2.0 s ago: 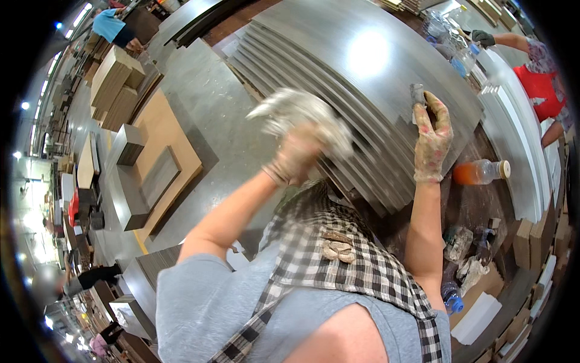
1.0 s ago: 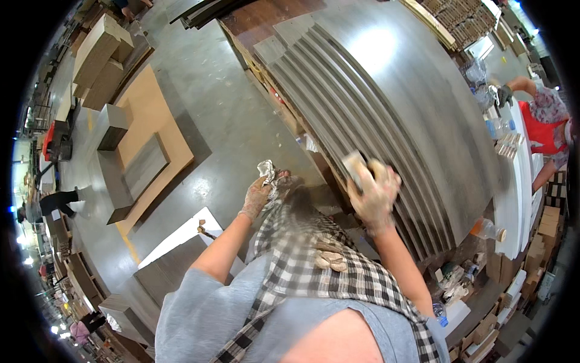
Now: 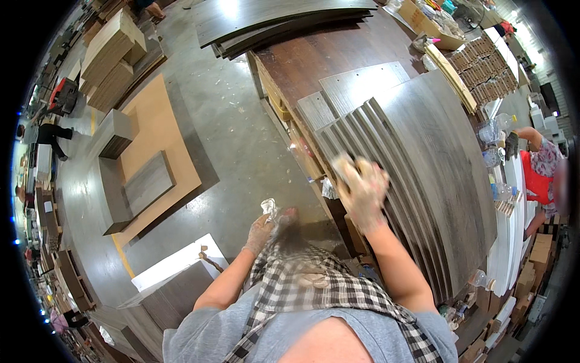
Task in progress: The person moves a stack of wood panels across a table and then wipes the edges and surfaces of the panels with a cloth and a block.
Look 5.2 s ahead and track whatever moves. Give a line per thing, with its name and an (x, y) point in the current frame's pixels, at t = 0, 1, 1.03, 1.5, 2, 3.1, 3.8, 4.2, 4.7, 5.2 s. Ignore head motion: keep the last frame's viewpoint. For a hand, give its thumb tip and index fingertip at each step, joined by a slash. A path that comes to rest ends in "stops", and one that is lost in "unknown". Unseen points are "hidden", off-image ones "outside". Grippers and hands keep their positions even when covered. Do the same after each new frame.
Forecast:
stained white cloth: (269, 209) (285, 203) (283, 195) (344, 196) (387, 254) (302, 212) (397, 217) (268, 77) (390, 40) (470, 146)
small gray sanding block: (343, 167) (416, 308) (419, 307) (434, 306) (446, 302) (447, 312) hidden hidden hidden hidden
left hand: (273, 223)/(272, 214) (289, 204)/(285, 191) (284, 195)/(279, 181) (361, 215)/(370, 203) (388, 280)/(406, 273) (298, 218)/(291, 201) (394, 240)/(407, 227) (278, 76)/(279, 71) (393, 49)/(393, 38) (483, 148)/(486, 145)
right hand: (344, 179)/(346, 164) (408, 313)/(421, 306) (410, 311)/(424, 305) (428, 311)/(440, 306) (441, 307)/(452, 302) (443, 313)/(453, 311) (464, 281)/(475, 274) (474, 213)/(480, 204) (479, 165)/(478, 173) (469, 180)/(468, 190)

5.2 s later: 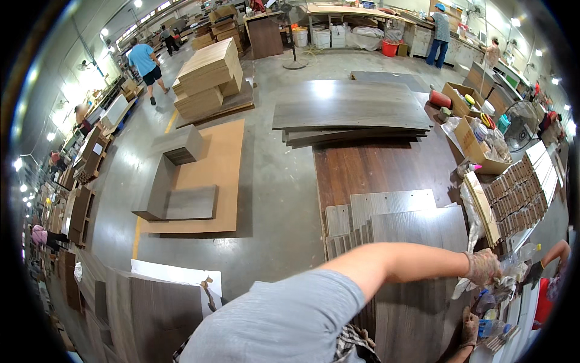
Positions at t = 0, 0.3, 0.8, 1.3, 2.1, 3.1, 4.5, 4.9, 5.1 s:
stained white cloth: (471, 277) (460, 282) (445, 278) (446, 304) (430, 295) (428, 295) (401, 287) (414, 296) (405, 302)
stack of gray wood-grain panels: (408, 289) (406, 289) (390, 292) stops
left hand: (483, 280)/(488, 276) (460, 281)/(459, 272) (448, 284)/(446, 278) (473, 317)/(478, 313) (176, 225)/(210, 59) unknown
right hand: (465, 309)/(462, 318) (458, 309)/(451, 317) (444, 315)/(442, 318) (471, 314)/(472, 302) (435, 302)/(444, 291) (436, 302)/(443, 292) (389, 304)/(413, 286) (377, 321)/(388, 310) (329, 297)/(334, 286)

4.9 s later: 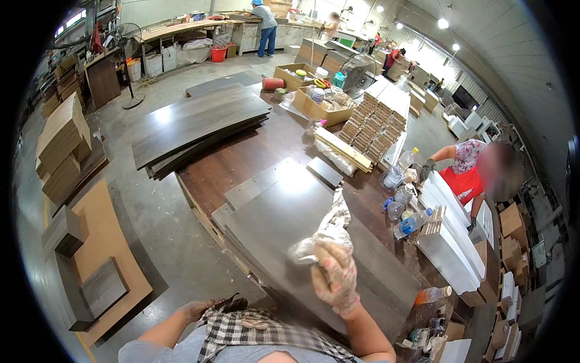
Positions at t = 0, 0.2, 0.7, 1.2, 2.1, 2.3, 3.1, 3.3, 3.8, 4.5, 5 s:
left hand: (213, 302)/(215, 307) (215, 303)/(213, 306) (210, 278)/(217, 266) (200, 299)/(199, 292) (192, 320)/(208, 308) (188, 354)/(205, 346) outside outside outside outside (201, 281)/(202, 283)
right hand: (315, 266)/(314, 250) (265, 274)/(261, 262) (228, 279)/(228, 268) (239, 284)/(232, 274) (259, 303)/(250, 286) (276, 350)/(269, 329) outside outside outside outside/(290, 359) (330, 278)/(346, 257)

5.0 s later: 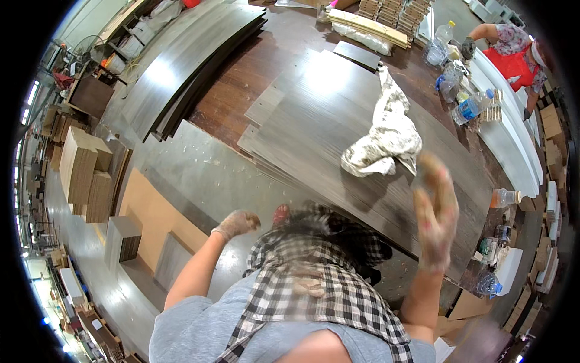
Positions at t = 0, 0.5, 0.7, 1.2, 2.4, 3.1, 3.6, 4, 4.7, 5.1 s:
stained white cloth: (385, 138) (319, 156) (427, 231) (451, 286) (423, 190) (472, 270) (458, 264) (466, 278) (423, 286) (422, 290)
stack of gray wood-grain panels: (367, 154) (367, 154) (367, 154) (387, 167) stops
left hand: (254, 222)/(255, 223) (227, 132)/(236, 134) (238, 118)/(248, 116) (283, 130)/(286, 100) (271, 103)/(273, 90) (280, 83)/(284, 79) (325, 122)/(346, 99) (415, 262)/(444, 256) (419, 271)/(437, 275) (430, 268)/(452, 272)
right hand: (403, 191)/(418, 158) (320, 198)/(319, 180) (414, 240)/(422, 227) (453, 278)/(458, 272) (408, 222)/(417, 202) (475, 270)/(477, 265) (469, 258)/(477, 256) (481, 289)/(476, 284) (438, 272)/(431, 282) (438, 274)/(433, 282)

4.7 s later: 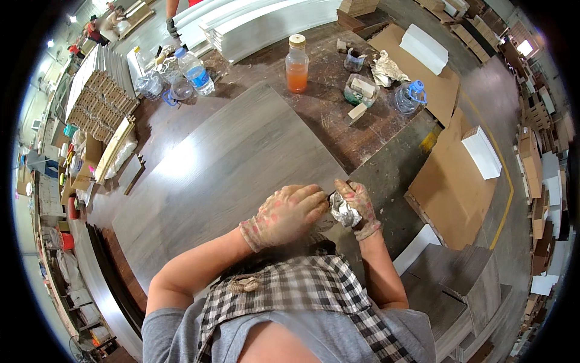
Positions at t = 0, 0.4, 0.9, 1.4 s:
stained white cloth: (343, 209) (347, 212) (378, 197) (248, 143)
left hand: (309, 223)/(326, 201) (315, 206)/(334, 180) (323, 229)/(340, 209) (246, 133)/(240, 124)
right hand: (336, 186)/(344, 197) (337, 188)/(345, 196) (398, 170)/(389, 168) (376, 136)/(370, 128)

